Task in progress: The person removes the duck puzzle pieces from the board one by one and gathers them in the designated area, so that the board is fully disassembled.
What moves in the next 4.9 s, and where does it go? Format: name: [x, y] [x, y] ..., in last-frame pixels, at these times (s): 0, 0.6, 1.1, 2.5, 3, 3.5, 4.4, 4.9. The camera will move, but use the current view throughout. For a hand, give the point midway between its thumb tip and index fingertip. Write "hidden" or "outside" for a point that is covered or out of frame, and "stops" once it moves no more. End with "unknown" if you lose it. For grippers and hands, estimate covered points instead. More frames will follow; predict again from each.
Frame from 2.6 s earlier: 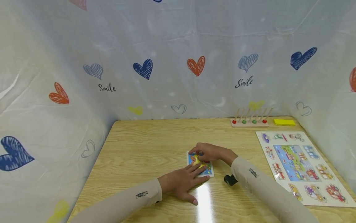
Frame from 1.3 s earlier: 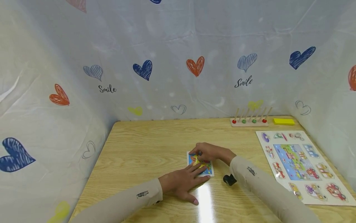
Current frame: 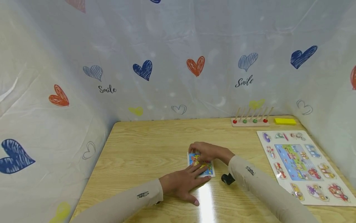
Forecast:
blue puzzle piece with orange beak: [192, 157] [193, 156] [196, 153] [219, 145] stops
right hand: [193, 157] [191, 158] [194, 155] [218, 144] stops

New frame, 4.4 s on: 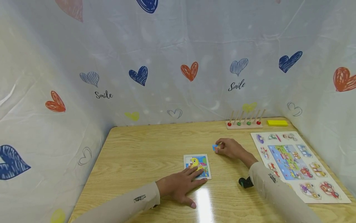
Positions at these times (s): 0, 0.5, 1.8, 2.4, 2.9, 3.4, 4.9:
right hand: [215, 148] [213, 147] [196, 160] [192, 161] [192, 162] [192, 162] [191, 158]

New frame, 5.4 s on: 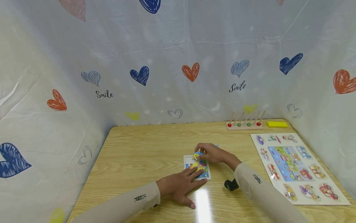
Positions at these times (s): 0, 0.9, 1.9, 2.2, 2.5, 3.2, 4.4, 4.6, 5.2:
puzzle piece with yellow duck head: [197, 156] [203, 156] [214, 153] [218, 151] [222, 149] [226, 146] stops
right hand: [195, 156] [202, 154] [214, 153] [219, 150] [222, 148] [226, 146] stops

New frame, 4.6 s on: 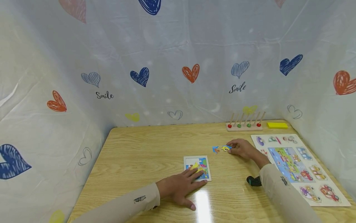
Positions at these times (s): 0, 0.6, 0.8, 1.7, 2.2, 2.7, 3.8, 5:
right hand: [226, 149] [226, 149] [227, 149] [211, 155] [204, 160] [201, 164] [199, 161] [199, 161]

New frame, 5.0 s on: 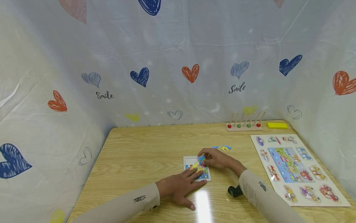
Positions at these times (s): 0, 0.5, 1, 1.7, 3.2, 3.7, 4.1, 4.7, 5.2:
blue and green corner puzzle piece: [201, 159] [202, 157] [206, 157] [214, 156] [235, 148] stops
right hand: [199, 161] [201, 158] [205, 156] [213, 154] [234, 147] stops

